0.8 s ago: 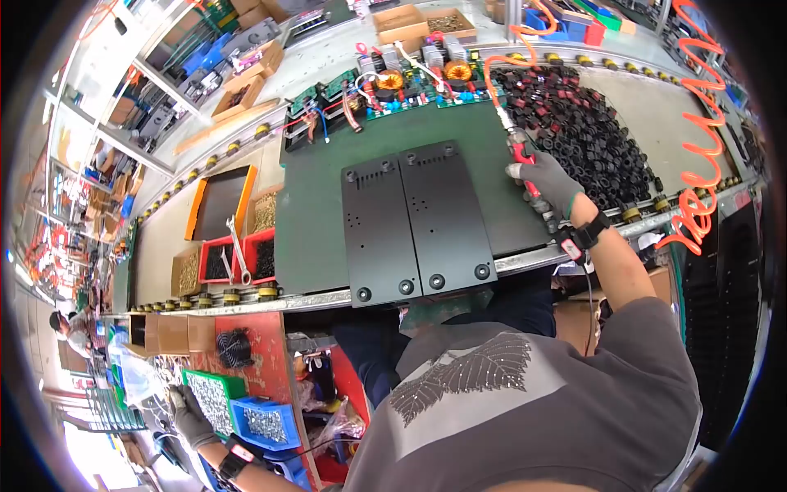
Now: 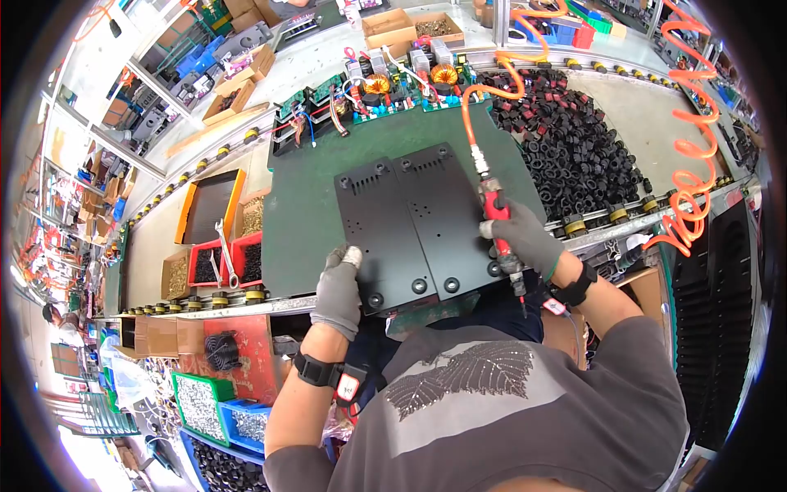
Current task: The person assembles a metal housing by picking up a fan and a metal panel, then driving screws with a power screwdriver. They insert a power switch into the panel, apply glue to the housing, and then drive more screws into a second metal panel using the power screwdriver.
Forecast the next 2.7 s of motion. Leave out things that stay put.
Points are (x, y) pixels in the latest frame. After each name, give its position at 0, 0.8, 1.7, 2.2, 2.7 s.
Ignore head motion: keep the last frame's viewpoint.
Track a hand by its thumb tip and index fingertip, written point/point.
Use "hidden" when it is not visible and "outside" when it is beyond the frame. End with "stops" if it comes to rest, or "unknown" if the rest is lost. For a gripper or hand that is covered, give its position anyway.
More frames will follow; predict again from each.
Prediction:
red pneumatic screwdriver: (499, 228) (534, 217) (573, 224) (530, 144) (427, 132)
black metal panel with feet: (384, 234) (327, 158) (350, 145) (313, 151) (316, 172)
black metal panel with feet: (448, 219) (476, 213) (530, 163) (470, 134) (470, 134)
left hand: (358, 250)/(353, 248) (294, 179)/(287, 154) (510, 199)/(500, 187) (356, 126)/(345, 92) (301, 173)/(307, 145)
right hand: (485, 230)/(487, 222) (525, 222)/(521, 214) (562, 255)/(556, 221) (520, 172)/(511, 132) (411, 142)/(413, 115)

